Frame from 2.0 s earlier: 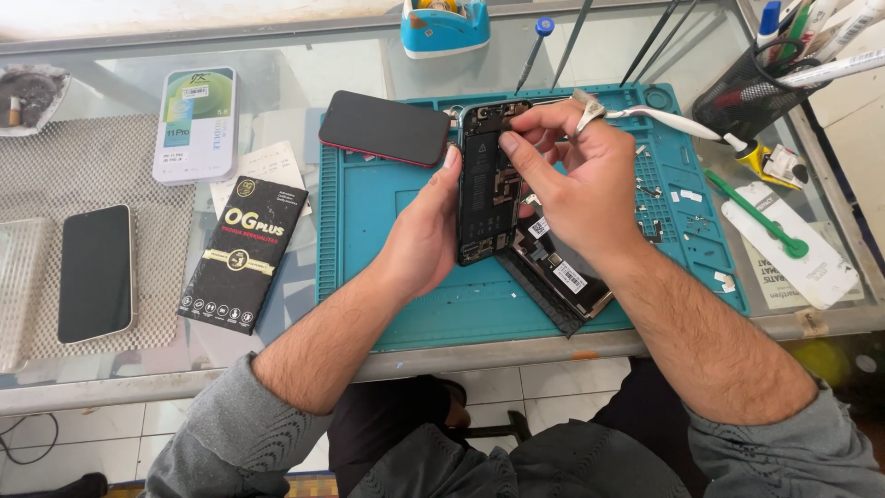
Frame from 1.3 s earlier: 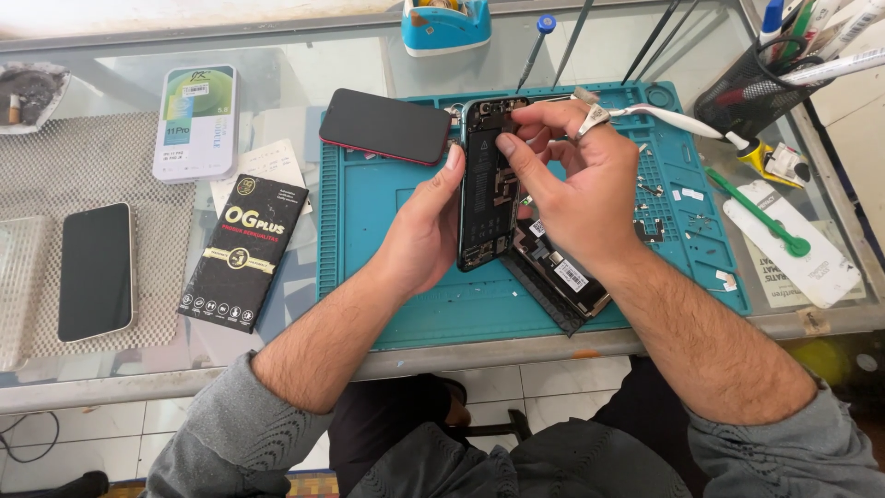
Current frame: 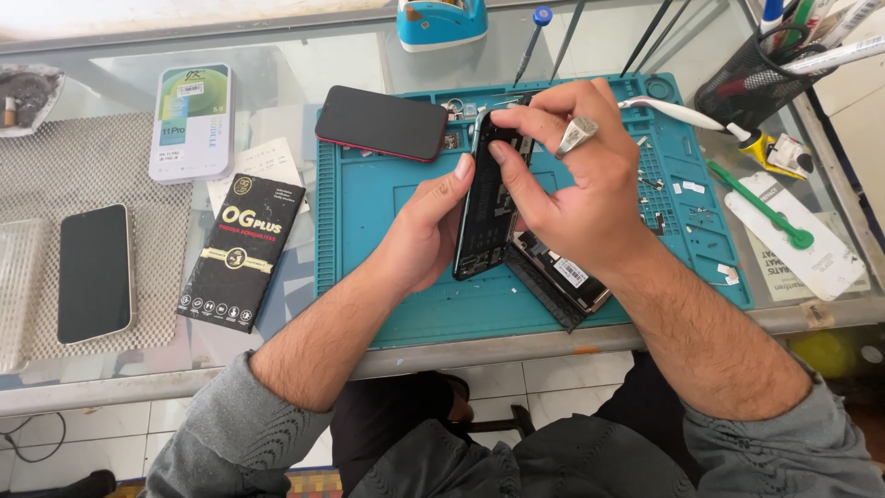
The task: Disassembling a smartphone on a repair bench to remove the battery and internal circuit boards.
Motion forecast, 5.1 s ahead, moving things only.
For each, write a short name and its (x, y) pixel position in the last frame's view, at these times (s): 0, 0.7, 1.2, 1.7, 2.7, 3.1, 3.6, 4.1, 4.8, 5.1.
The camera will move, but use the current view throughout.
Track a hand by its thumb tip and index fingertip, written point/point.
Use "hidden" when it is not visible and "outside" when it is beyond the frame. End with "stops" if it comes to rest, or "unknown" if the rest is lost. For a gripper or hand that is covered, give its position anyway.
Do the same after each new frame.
opened phone body with exposed battery: (487, 195) (487, 196) (483, 200) (483, 198) (486, 188) (399, 168) (226, 251) (242, 237) (234, 256) (234, 256)
small black flex cable module: hidden hidden hidden hidden (545, 106) (536, 111) (521, 123) (514, 135) (493, 155) (486, 166)
left hand: (471, 159)/(519, 197) (469, 161)/(515, 193) (472, 162)/(514, 204) (468, 162)/(521, 190) (453, 144)/(517, 162) (390, 130)/(432, 144) (243, 227)/(212, 222) (268, 253)/(227, 255) (475, 159)/(474, 152) (484, 173)/(482, 160)
right hand: (496, 137)/(498, 117) (495, 138)/(497, 118) (497, 145)/(504, 123) (493, 137)/(508, 143) (545, 107)/(563, 92) (542, 109)/(557, 91) (518, 128)/(531, 112) (512, 136)/(521, 121) (490, 165)/(497, 133) (481, 180)/(487, 136)

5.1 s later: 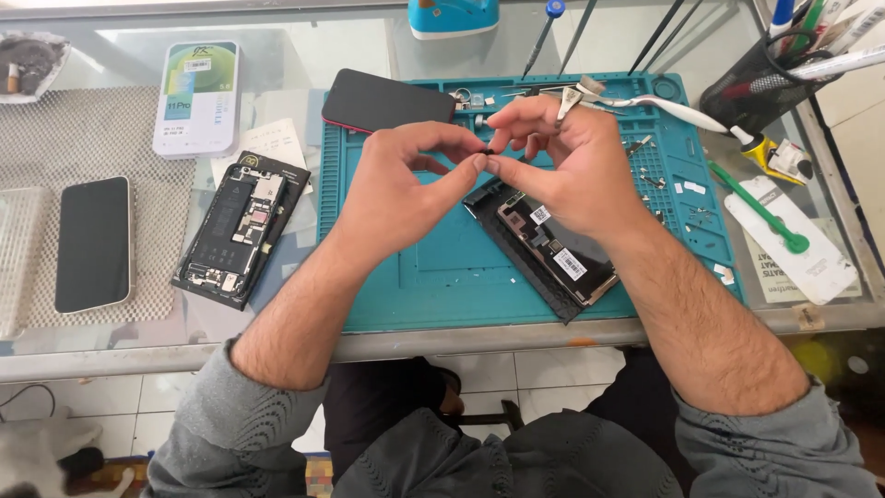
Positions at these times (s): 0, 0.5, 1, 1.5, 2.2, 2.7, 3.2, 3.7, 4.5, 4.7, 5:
small black flex cable module: (487, 152) (481, 147) (472, 129) (484, 127) (496, 132) (490, 141) (477, 124) (488, 137) (491, 137) stops
left hand: (485, 159)/(484, 146) (460, 137)/(465, 132) (451, 120)/(455, 118) (462, 138)/(463, 124) (475, 150)/(474, 162) (479, 163)/(488, 148) (470, 150)/(471, 139) (482, 160)/(479, 144) (480, 161)/(475, 140) (477, 156)/(474, 139) (475, 159)/(481, 145)
right hand: (481, 166)/(489, 122) (492, 158)/(502, 98) (483, 156)/(489, 137) (495, 137)/(500, 124) (500, 139)/(514, 135) (496, 158)/(501, 160) (497, 188)/(481, 145) (498, 143)/(496, 117) (503, 134)/(503, 120) stops

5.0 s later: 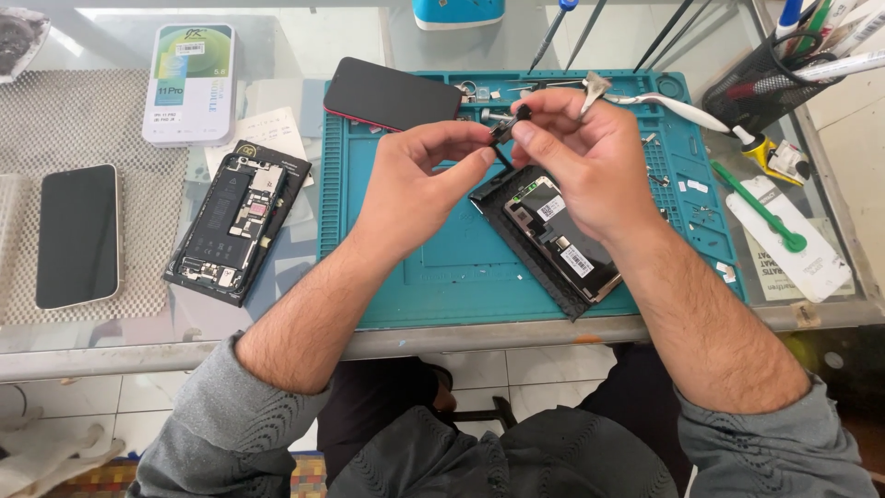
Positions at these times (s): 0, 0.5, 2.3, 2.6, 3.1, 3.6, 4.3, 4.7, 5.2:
small black flex cable module: (507, 127) (586, 140) (648, 171) (642, 159) (673, 149) (670, 150) (654, 155) (647, 158) (646, 158)
phone screen assembly with barcode stickers: (564, 239) (564, 239) (564, 239) (564, 239) (583, 249) (562, 246) (545, 261) (551, 243) (556, 243)
black padded screen pouch: (541, 249) (541, 249) (541, 249) (541, 249) (541, 249) (549, 275) (540, 281) (544, 262) (565, 275)
left hand: (487, 154)/(493, 140) (509, 201)/(513, 169) (446, 231)/(446, 225) (500, 212)/(557, 157) (533, 262)/(601, 210) (526, 275)/(543, 229) (501, 302)/(541, 220) (527, 295)/(529, 199) (536, 274)/(549, 200)
right hand: (518, 131)/(518, 110) (596, 143)/(598, 113) (674, 176)/(657, 162) (658, 160)/(669, 134) (692, 149)/(703, 124) (689, 149)/(699, 126) (674, 156)/(684, 133) (666, 157)/(678, 134) (662, 159)/(671, 138)

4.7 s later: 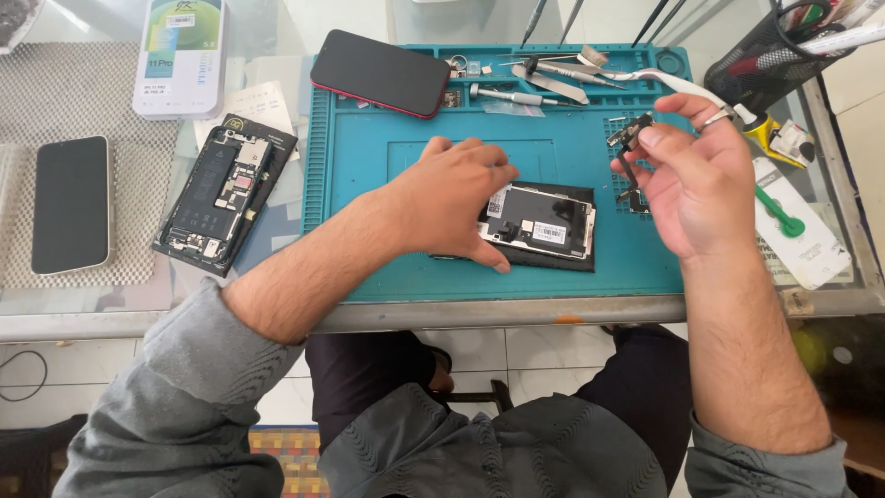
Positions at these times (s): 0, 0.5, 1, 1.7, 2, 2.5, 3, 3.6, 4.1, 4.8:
small black flex cable module: (628, 136) (627, 135) (636, 132) (628, 133) (627, 133) (632, 131) (641, 130) (662, 118) (650, 122) (652, 123)
phone screen assembly with barcode stickers: (523, 221) (524, 221) (528, 206) (339, 204) (342, 206) stops
black padded screen pouch: (516, 241) (529, 252) (529, 252) (529, 252) (529, 252) (524, 223) (516, 222) (537, 197) (512, 211) (515, 246)
left hand: (505, 275)/(512, 178) (513, 254)/(529, 179) (522, 253)/(501, 204) (365, 227)/(319, 206) (363, 225)/(323, 206) (479, 198)/(451, 162) (433, 196)/(436, 181) (460, 246)/(456, 243) (458, 266)/(457, 246) (362, 239)/(329, 165)
right hand: (647, 134)/(661, 110) (643, 136)/(653, 114) (657, 130)/(673, 109) (647, 135)/(660, 112) (650, 132)/(661, 110) (654, 130)/(668, 106) (666, 125)/(681, 104) (684, 114)/(701, 92) (672, 120)/(689, 102) (673, 121)/(690, 104)

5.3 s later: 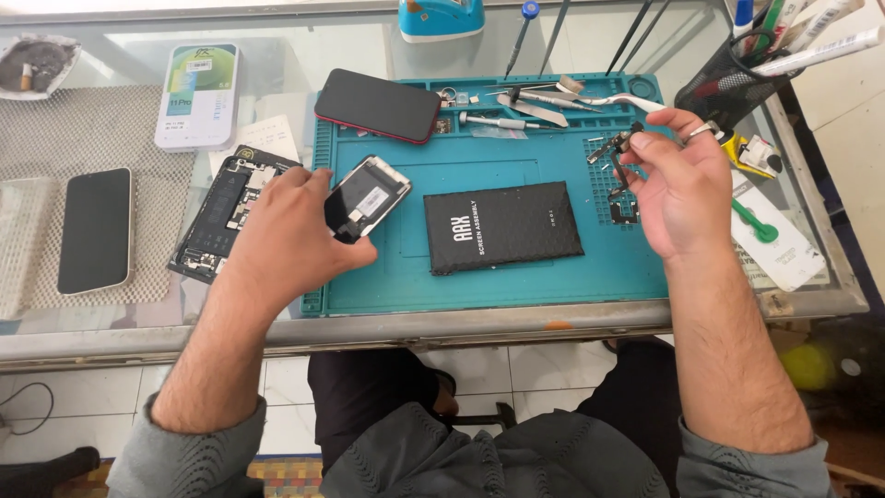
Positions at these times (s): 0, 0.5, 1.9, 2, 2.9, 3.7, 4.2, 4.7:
small black flex cable module: (621, 141) (620, 141) (447, 176) (446, 177) (446, 185) (441, 217) stops
phone screen assembly with barcode stickers: (348, 214) (501, 221) (472, 217) stops
left hand: (359, 244)/(325, 214) (498, 260)/(502, 184) (441, 196)/(442, 169) (441, 198)/(442, 167) (429, 192)/(431, 165) (440, 259)/(434, 202) stops
right hand: (639, 140)/(655, 122) (638, 141)/(650, 123) (451, 186)/(446, 161) (450, 184)/(447, 160) (452, 209)/(447, 167) (454, 233)/(440, 204) stops

